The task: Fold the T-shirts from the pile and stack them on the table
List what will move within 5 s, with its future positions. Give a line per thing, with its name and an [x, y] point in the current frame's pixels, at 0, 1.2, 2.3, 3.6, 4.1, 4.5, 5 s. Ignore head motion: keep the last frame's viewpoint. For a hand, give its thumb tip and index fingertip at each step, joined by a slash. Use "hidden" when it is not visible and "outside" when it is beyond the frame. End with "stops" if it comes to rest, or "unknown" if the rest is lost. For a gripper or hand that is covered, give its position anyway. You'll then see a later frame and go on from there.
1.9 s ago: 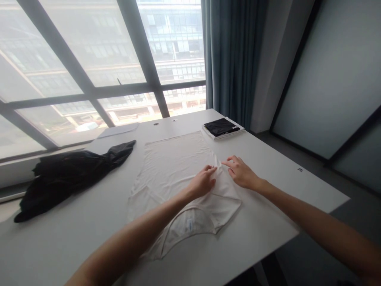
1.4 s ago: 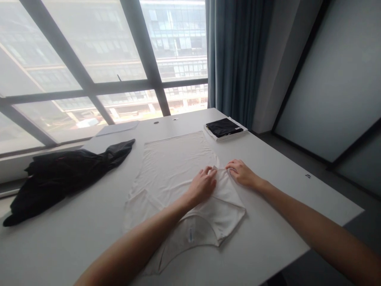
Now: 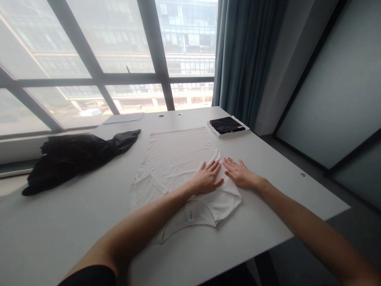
left hand: [224, 180]/[223, 165] [226, 202]/[241, 188] [159, 191]/[157, 175] [150, 185]/[145, 174] [159, 188]/[153, 174] [163, 191]/[155, 176] [172, 205]/[171, 182]
right hand: [224, 171]/[220, 162] [222, 168]/[217, 158] [211, 171]/[211, 159] [214, 173]/[212, 164] [221, 160]/[225, 145] [211, 172]/[216, 160] [203, 189]/[197, 175]

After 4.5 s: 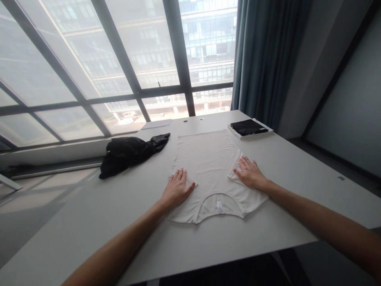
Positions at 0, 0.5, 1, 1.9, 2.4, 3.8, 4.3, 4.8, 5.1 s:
left hand: [194, 183]/[186, 170] [202, 194]/[200, 175] [197, 191]/[198, 173] [188, 188]/[192, 176] [181, 180]/[182, 171] [186, 148]/[184, 144] [188, 143]/[184, 141] [188, 142]/[183, 140] [192, 137]/[189, 135]
right hand: [235, 169]/[238, 159] [228, 183]/[222, 171] [234, 175]/[227, 161] [233, 187]/[224, 174] [236, 177]/[231, 164] [220, 145]/[222, 139] [218, 139]/[221, 136] [216, 138]/[219, 135] [215, 135]/[217, 132]

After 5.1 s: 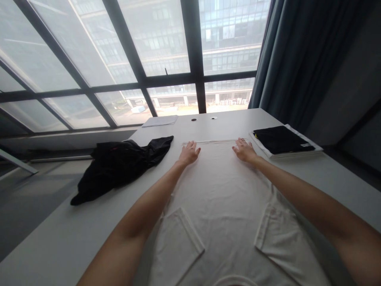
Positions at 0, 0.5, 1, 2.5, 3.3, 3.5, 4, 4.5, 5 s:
white T-shirt: [223, 203] [223, 203] [223, 203] [226, 210] [226, 209] [227, 207] [225, 201] [225, 190] [223, 183]
left hand: [201, 148]/[197, 143] [209, 148]/[206, 142] [192, 262]/[206, 232] outside outside outside outside [191, 223]/[191, 210] [195, 198]/[195, 193]
right hand: [233, 147]/[235, 141] [234, 145]/[235, 138] [271, 237]/[251, 214] outside outside outside outside [273, 211]/[268, 210] [254, 186]/[252, 188]

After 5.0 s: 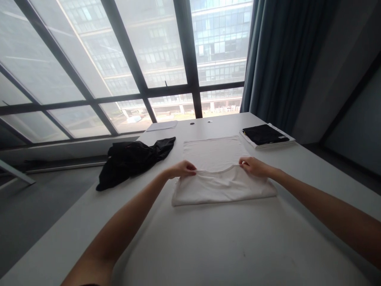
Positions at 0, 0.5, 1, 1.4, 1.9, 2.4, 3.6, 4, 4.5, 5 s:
white T-shirt: [219, 172] [217, 169] [217, 168] [216, 166] stops
left hand: [198, 175]/[197, 175] [197, 168]/[195, 169] [196, 165]/[195, 167] [194, 161]/[194, 162] [186, 166]/[182, 168] [188, 164]/[185, 164] [201, 169]/[203, 161] [203, 173]/[200, 163] [198, 159]/[197, 160] [206, 164]/[206, 158]
right hand: [241, 165]/[240, 167] [237, 161]/[237, 162] [237, 159]/[236, 161] [235, 155]/[234, 156] [246, 161]/[251, 163] [244, 157]/[246, 158] [236, 160]/[235, 156] [234, 166]/[234, 159] [229, 157]/[229, 155] [225, 160]/[225, 154]

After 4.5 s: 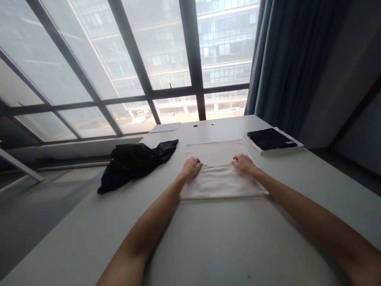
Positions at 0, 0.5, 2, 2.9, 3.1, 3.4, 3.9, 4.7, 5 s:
left hand: [200, 164]/[199, 164] [209, 169]/[208, 162] [189, 170]/[189, 164] [191, 175]/[190, 169] [191, 175]/[191, 169] [191, 175]/[191, 169] [204, 182]/[203, 172] [186, 168]/[184, 169] [186, 168]/[185, 169]
right hand: [233, 162]/[233, 161] [229, 165]/[229, 159] [263, 161]/[262, 163] [261, 176]/[270, 179] [261, 175]/[265, 176] [262, 173]/[263, 172] [244, 178]/[244, 168] stops

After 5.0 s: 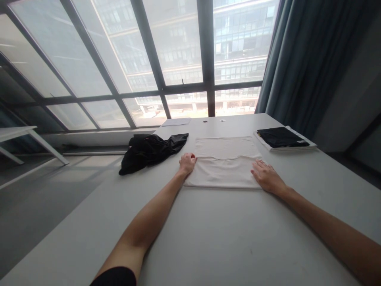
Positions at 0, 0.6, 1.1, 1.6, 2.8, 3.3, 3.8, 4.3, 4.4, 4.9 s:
white T-shirt: [226, 162] [228, 163] [228, 163] [228, 170] [227, 179] stops
left hand: [196, 158]/[194, 159] [209, 168]/[207, 160] [209, 167]/[207, 159] [207, 176]/[206, 166] [202, 175]/[201, 165] [205, 178]/[205, 167] [201, 210]/[208, 192] [207, 224]/[215, 201] [207, 224]/[215, 200] [183, 218]/[188, 210]
right hand: [253, 171]/[252, 165] [252, 169]/[250, 163] [258, 163]/[259, 154] [258, 179]/[257, 169] [252, 176]/[250, 166] [254, 175]/[251, 164] [259, 203]/[249, 187] [261, 222]/[251, 198] [263, 222]/[252, 198] [289, 219]/[277, 207]

